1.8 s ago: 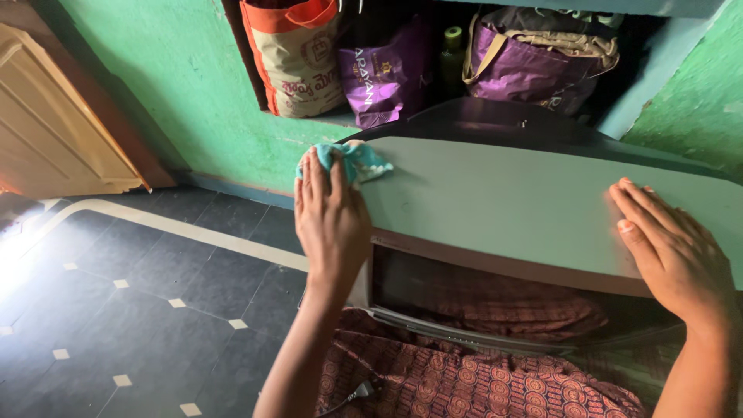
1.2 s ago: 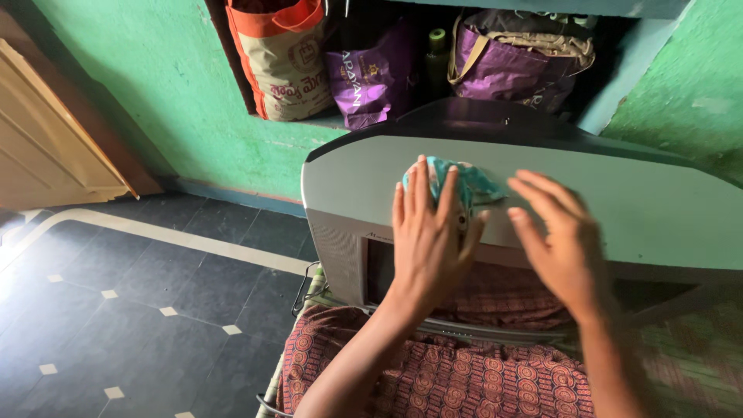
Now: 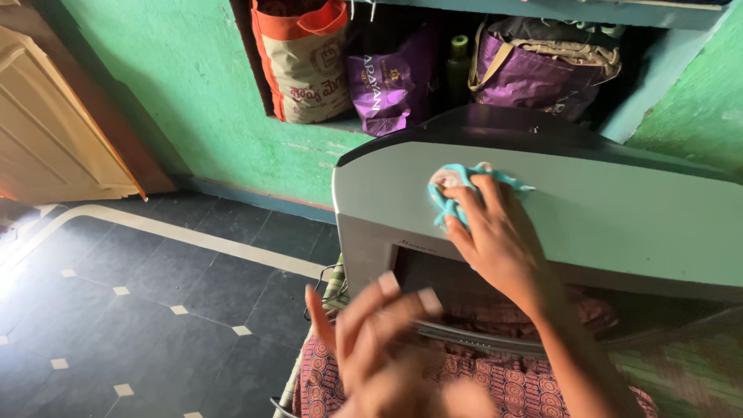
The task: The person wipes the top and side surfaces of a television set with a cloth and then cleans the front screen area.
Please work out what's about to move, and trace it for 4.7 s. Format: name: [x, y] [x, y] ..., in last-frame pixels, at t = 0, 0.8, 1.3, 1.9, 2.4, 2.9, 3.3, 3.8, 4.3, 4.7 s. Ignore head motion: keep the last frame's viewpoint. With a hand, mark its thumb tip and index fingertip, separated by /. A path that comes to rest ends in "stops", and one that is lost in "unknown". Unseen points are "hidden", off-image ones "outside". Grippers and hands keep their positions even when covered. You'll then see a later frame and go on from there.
turquoise and white cloth: [467, 188] [578, 228] [435, 206] [380, 173] [509, 171] [461, 173] [593, 215] [435, 232] [586, 264] [427, 229]
left hand: [486, 374]/[439, 348] [455, 316]/[435, 297] [371, 236]/[361, 220] [350, 209]/[331, 178] [366, 203]/[361, 190] [360, 206]/[333, 170] [357, 203]/[348, 184] [355, 205]/[351, 189] [372, 257]/[340, 225] [377, 284]/[353, 259]
right hand: [447, 220]/[448, 189] [553, 245]/[568, 210] [425, 227]/[424, 190] [368, 184]/[356, 161] [497, 184]/[497, 155] [453, 187]/[442, 159] [582, 227]/[584, 191] [420, 255]/[408, 239] [535, 275]/[557, 258] [392, 244]/[387, 226]

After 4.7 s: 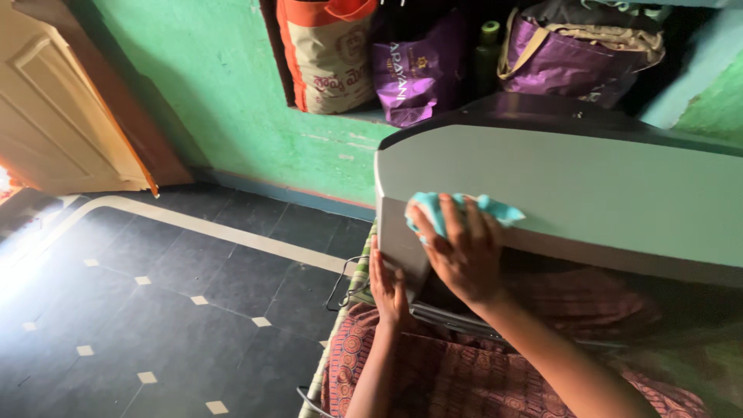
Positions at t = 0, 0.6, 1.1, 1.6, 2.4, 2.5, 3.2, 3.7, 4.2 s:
turquoise and white cloth: [455, 212] [427, 247] [495, 254] [422, 230] [397, 220] [387, 232] [418, 222] [523, 241] [535, 244]
left hand: [399, 270]/[375, 246] [392, 277]/[376, 246] [391, 276]/[376, 246] [386, 280]/[373, 250] [377, 299]/[357, 270] [376, 300]/[356, 272] [385, 300]/[368, 271] [405, 302]/[388, 268] [476, 264]/[469, 231]
right hand: [418, 229]/[415, 209] [419, 265]/[398, 252] [480, 268]/[472, 253] [407, 248]/[392, 231] [390, 240]/[368, 228] [382, 248]/[361, 236] [423, 234]/[401, 222] [492, 250]/[512, 232] [514, 261]/[525, 233]

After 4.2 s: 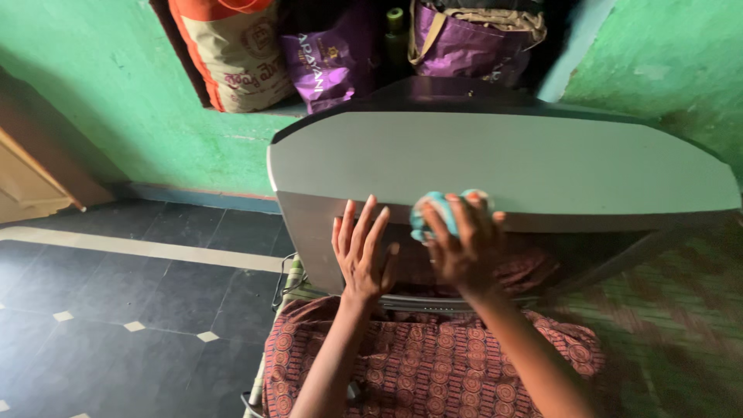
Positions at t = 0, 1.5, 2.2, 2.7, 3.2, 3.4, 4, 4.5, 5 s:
turquoise and white cloth: [443, 214] [683, 225] [625, 238] [507, 244] [526, 245] [488, 246] [379, 232] [373, 245] [368, 219]
left hand: [395, 241]/[383, 210] [402, 230]/[392, 207] [355, 266]/[343, 250] [355, 269]/[339, 253] [356, 273]/[339, 257] [353, 274]/[331, 259] [344, 275]/[329, 256] [338, 281]/[322, 261] [337, 284]/[319, 269]
right hand: [428, 233]/[433, 205] [670, 225]/[720, 210] [617, 237]/[654, 224] [483, 247]/[513, 234] [509, 250]/[538, 238] [472, 247]/[496, 231] [352, 238]/[353, 222] [349, 251]/[343, 241] [352, 228]/[339, 218]

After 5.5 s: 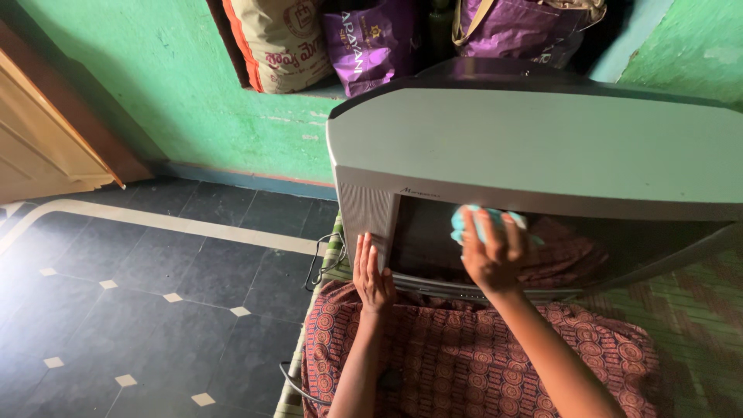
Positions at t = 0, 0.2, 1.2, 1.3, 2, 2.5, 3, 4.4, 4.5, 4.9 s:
turquoise and white cloth: [488, 224] [502, 229] [426, 245] [430, 227] [419, 207] [448, 217] [532, 226] [393, 237] [415, 238] [498, 243]
left hand: [385, 265]/[372, 245] [385, 265]/[373, 243] [382, 261]/[377, 242] [382, 261]/[376, 242] [457, 242]/[426, 217] [471, 226]/[441, 212] [547, 251]/[561, 231] [407, 239]/[394, 233] [435, 241]/[423, 233] [502, 265]/[512, 248]
right hand: [463, 221]/[469, 210] [481, 229]/[491, 214] [405, 254]/[396, 244] [404, 237]/[397, 228] [446, 241]/[438, 222] [621, 202]/[619, 178] [610, 200]/[609, 178] [582, 204]/[612, 178] [583, 205]/[613, 178] [583, 211]/[611, 182]

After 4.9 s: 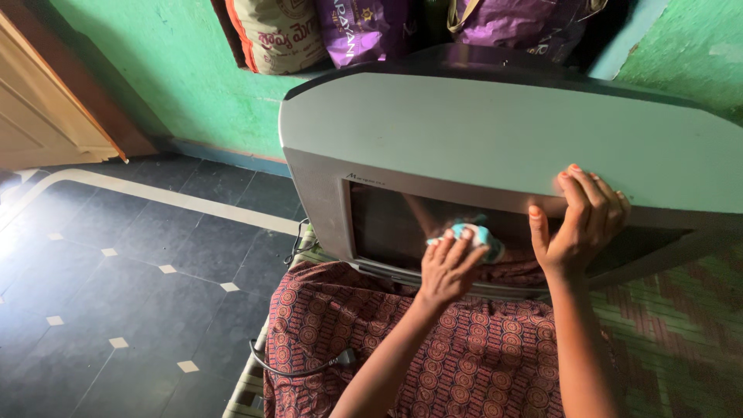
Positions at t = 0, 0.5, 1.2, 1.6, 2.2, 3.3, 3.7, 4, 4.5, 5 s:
turquoise and white cloth: [467, 237] [442, 216] [375, 204] [474, 225] [359, 237] [382, 242] [380, 242] [379, 236] [387, 226] [371, 254]
left hand: [470, 259]/[480, 242] [461, 238]/[448, 214] [390, 223]/[368, 197] [492, 256]/[485, 225] [380, 244]/[355, 231] [403, 258]/[369, 234] [365, 275]/[366, 238] [352, 274]/[339, 237] [339, 249]/[334, 227] [344, 249]/[340, 225]
right hand: [533, 206]/[564, 178] [543, 203]/[567, 177] [540, 203]/[568, 178] [541, 199]/[567, 176] [542, 201]/[568, 177] [539, 216]/[570, 200] [389, 279]/[386, 261] [378, 264]/[372, 249] [370, 241]/[363, 228] [371, 272]/[363, 260]

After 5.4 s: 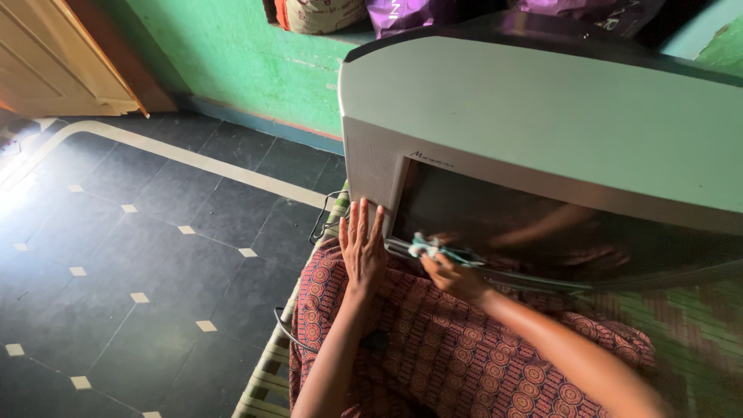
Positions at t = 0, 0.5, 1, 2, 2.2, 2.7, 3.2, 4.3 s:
turquoise and white cloth: [437, 250] [451, 256] [426, 184] [482, 197] [444, 233] [483, 231] [472, 258] [456, 245]
left hand: [376, 233]/[379, 206] [377, 233]/[378, 207] [373, 232]/[376, 207] [382, 232]/[379, 209] [396, 238]/[393, 216] [396, 239]/[382, 214] [394, 239]/[383, 215] [390, 235]/[384, 213]
right hand: [429, 266]/[425, 258] [449, 269]/[438, 260] [414, 197]/[401, 189] [461, 212]/[458, 195] [448, 241]/[424, 238] [476, 239]/[463, 232] [484, 268]/[455, 264] [462, 253]/[436, 253]

